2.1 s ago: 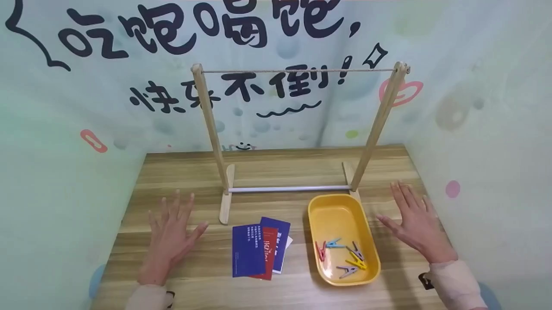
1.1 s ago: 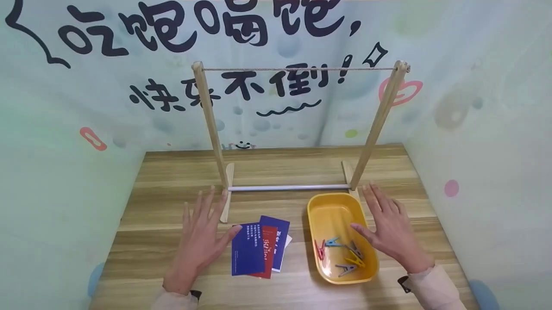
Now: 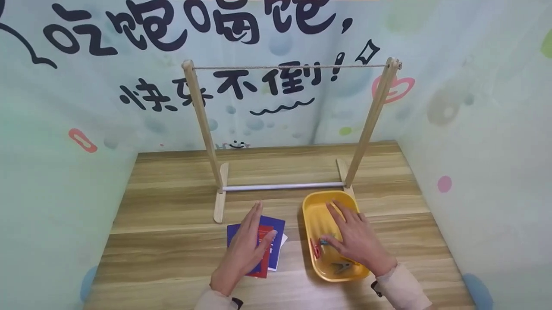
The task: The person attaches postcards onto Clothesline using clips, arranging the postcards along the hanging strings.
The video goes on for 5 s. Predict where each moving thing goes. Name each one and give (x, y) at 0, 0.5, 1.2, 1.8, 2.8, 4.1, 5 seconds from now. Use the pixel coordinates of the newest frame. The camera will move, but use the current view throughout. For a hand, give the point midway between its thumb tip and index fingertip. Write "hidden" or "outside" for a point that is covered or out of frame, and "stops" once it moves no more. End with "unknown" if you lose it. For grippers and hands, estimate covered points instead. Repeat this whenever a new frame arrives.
left hand: (267, 210) (280, 215) (298, 225) (303, 230) (313, 242) stops
right hand: (323, 214) (318, 217) (315, 221) (312, 225) (314, 236) (311, 234) (312, 230)

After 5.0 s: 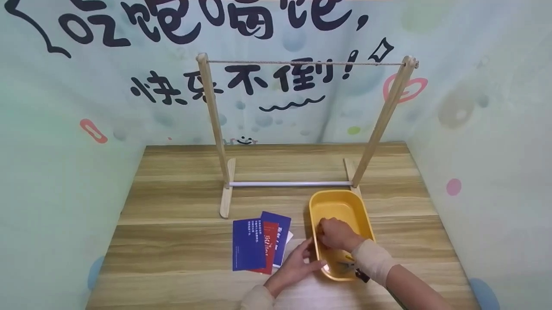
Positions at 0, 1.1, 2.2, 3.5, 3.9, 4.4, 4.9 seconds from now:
red clothespin: hidden (321, 233) (315, 198) (311, 193) (312, 194) (311, 196) (310, 199)
left hand: (318, 241) (319, 243) (315, 245) (262, 231) (237, 233) (237, 233) (245, 237)
right hand: (318, 228) (319, 222) (317, 188) (315, 183) (315, 184) (314, 186) (314, 189)

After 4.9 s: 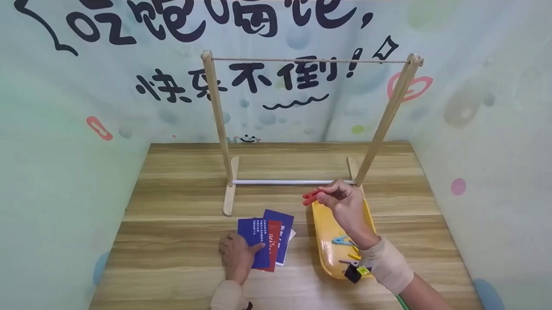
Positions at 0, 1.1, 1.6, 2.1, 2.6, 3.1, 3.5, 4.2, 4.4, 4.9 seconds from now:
red clothespin: (313, 196) (307, 194) (302, 182) (290, 158) (278, 137) (265, 107) (262, 75) (248, 51) (244, 49) (237, 53)
blue postcard with small white text: (254, 243) (253, 230) (250, 209) (246, 188) (239, 161) (232, 135) (227, 117) (220, 102) stops
left hand: (248, 234) (242, 222) (237, 206) (231, 186) (223, 160) (217, 135) (213, 118) (206, 100) stops
right hand: (317, 187) (310, 184) (304, 173) (289, 150) (277, 128) (264, 96) (261, 63) (247, 34) (243, 31) (234, 36)

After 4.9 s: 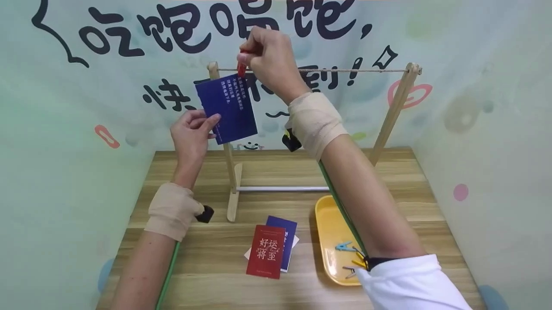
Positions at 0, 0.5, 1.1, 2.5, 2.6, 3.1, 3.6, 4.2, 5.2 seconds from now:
left hand: (213, 108) (213, 108) (215, 112) (224, 119) (224, 120) (231, 137) (248, 153) (275, 173) (308, 206)
right hand: (239, 48) (237, 49) (234, 52) (250, 62) (253, 65) (267, 88) (278, 120) (285, 156) (317, 201)

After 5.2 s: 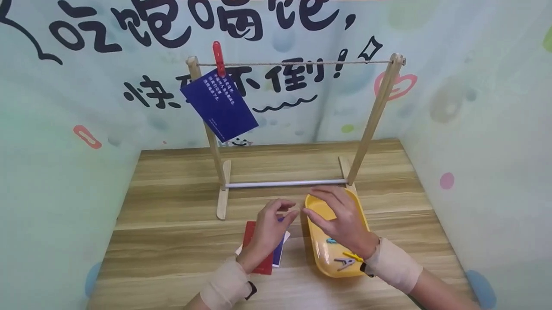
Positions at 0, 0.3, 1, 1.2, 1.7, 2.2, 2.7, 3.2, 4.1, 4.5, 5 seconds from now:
left hand: (296, 201) (303, 209) (311, 226) (315, 229) (321, 239) (321, 245) stops
right hand: (305, 196) (312, 207) (320, 221) (325, 221) (329, 226) (336, 231) (336, 237) (336, 237) (339, 239) (336, 238) (334, 229)

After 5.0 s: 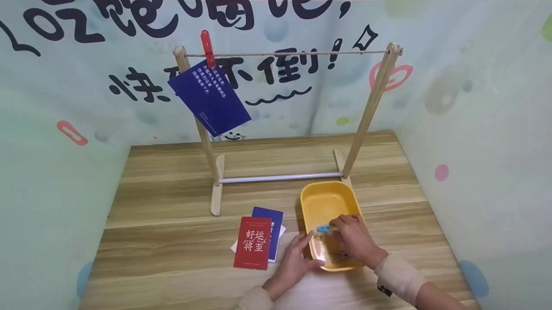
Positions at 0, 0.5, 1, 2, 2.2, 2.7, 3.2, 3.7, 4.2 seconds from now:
light blue clothespin: (326, 229) (324, 225) (321, 221) (313, 214) (312, 214) (312, 214) (312, 216) (311, 214) (310, 211)
left hand: (317, 239) (315, 240) (289, 232) (242, 232) (244, 235) (244, 240) (240, 242) (231, 240) unknown
right hand: (329, 223) (327, 218) (324, 213) (318, 206) (318, 206) (317, 206) (317, 206) (316, 205) (316, 202)

